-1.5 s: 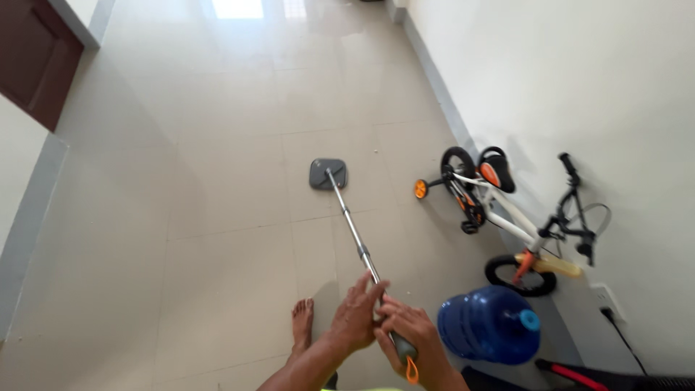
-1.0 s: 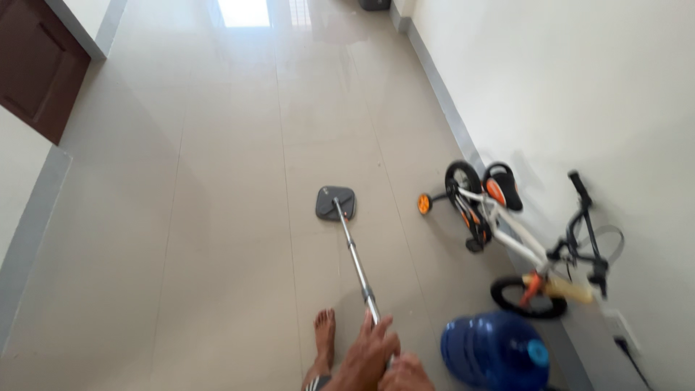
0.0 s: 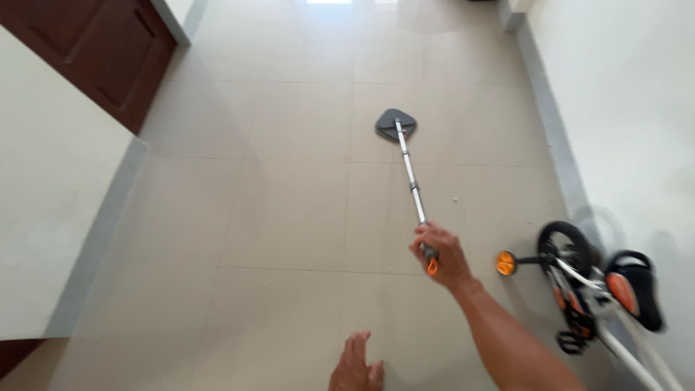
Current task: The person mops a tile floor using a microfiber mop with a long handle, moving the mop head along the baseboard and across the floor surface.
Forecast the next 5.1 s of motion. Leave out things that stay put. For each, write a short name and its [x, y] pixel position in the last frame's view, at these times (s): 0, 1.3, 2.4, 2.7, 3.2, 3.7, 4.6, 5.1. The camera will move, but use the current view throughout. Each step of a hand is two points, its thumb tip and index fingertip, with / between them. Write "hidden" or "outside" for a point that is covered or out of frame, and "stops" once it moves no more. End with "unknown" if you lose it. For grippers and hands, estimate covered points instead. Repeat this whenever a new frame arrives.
gray flat mop with long metal handle: [414, 186] [463, 332] [476, 247] outside outside [516, 252] [527, 265] outside
left hand: [379, 362]/[366, 332] outside [446, 389]/[433, 353] outside outside [510, 346]/[495, 295] [500, 378]/[486, 332] outside
right hand: [414, 244]/[418, 244] outside [477, 326]/[485, 328] outside outside [518, 343]/[535, 356] [521, 355]/[538, 360] outside

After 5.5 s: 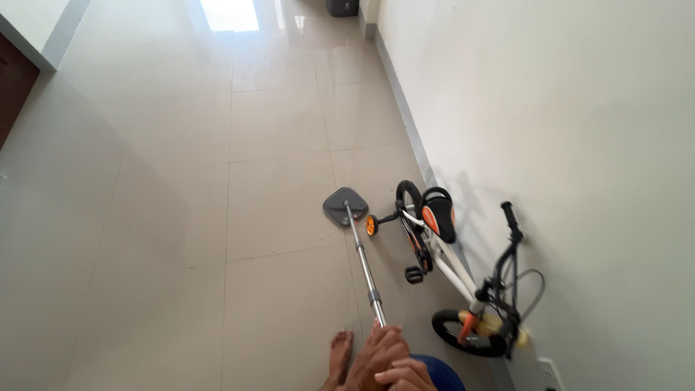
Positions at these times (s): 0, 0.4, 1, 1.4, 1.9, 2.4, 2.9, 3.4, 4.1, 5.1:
gray flat mop with long metal handle: [366, 269] [356, 175] [368, 206] [413, 282] [396, 220] [385, 141] [423, 209] [443, 255] [408, 123] [467, 183]
left hand: [403, 356]/[399, 357] [361, 254]/[351, 228] [376, 299]/[361, 263] [437, 373]/[440, 320] [408, 293]/[416, 266] [382, 247]/[373, 218] [416, 293]/[407, 258] [454, 335]/[457, 293] [398, 223]/[389, 198] [475, 266]/[464, 227]
right hand: [381, 384]/outside [358, 225]/[366, 229] [370, 266]/[379, 266] [428, 382]/[446, 389] [406, 291]/[417, 298] [382, 189]/[391, 189] [428, 281]/[438, 285] [461, 351]/[474, 354] [405, 169]/[414, 171] [482, 213]/[490, 221]

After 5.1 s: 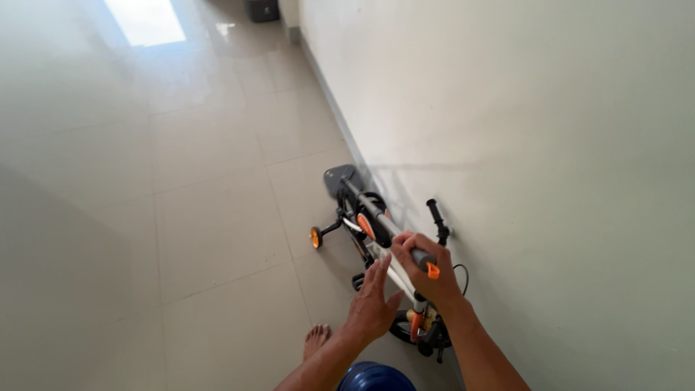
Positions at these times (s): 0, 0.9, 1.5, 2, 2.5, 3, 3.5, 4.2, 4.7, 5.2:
gray flat mop with long metal handle: [379, 217] [339, 164] [330, 130] [373, 212] [372, 226] [349, 151] [318, 137] [316, 285] [334, 283] [316, 171]
left hand: [400, 295]/[387, 256] [355, 230]/[346, 195] [327, 252]/[317, 223] [376, 298]/[365, 261] [406, 283]/[402, 261] [356, 227]/[351, 201] [322, 238]/[310, 213] [348, 344]/[345, 328] [382, 380]/[378, 368] [318, 250]/[316, 225]
right hand: [395, 247]/[404, 254] [350, 205]/[354, 213] [330, 158]/[337, 161] [396, 245]/[400, 255] [392, 290]/[402, 295] [370, 187]/[368, 193] [322, 175]/[328, 175] [311, 388]/[332, 382] outside [330, 219]/[333, 220]

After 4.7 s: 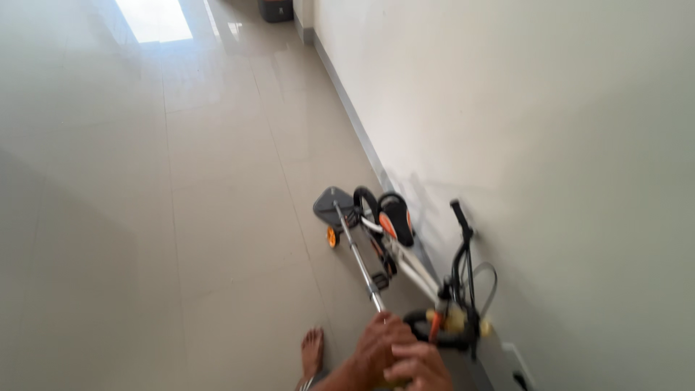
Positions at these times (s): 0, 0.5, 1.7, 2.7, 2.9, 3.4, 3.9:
gray flat mop with long metal handle: [363, 269] [341, 163] [320, 338] [288, 192] [284, 243] outside [285, 317]
left hand: [410, 367]/[406, 355] [342, 241]/[340, 217] outside [295, 315]/[286, 282] [299, 337]/[284, 298] outside outside
right hand: [389, 380]/[403, 389] [355, 210]/[358, 210] outside [287, 243]/[294, 239] [292, 307]/[300, 304] outside outside

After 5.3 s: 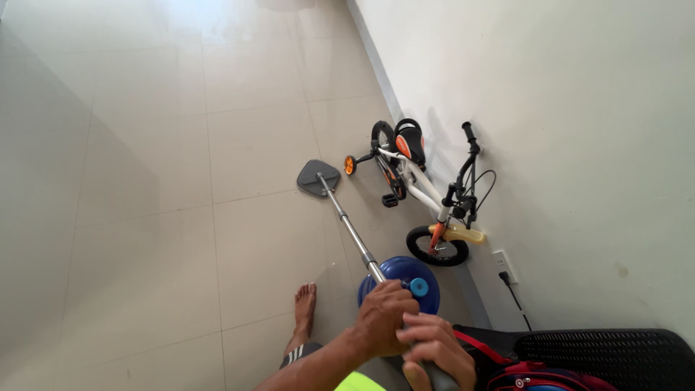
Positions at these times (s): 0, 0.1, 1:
gray flat mop with long metal handle: [362, 247] [362, 245] [311, 116]
left hand: [412, 325]/[406, 323] [415, 329]/[410, 323] [324, 244]/[315, 219]
right hand: [400, 356]/[408, 356] [409, 364]/[418, 362] [317, 155]/[323, 153]

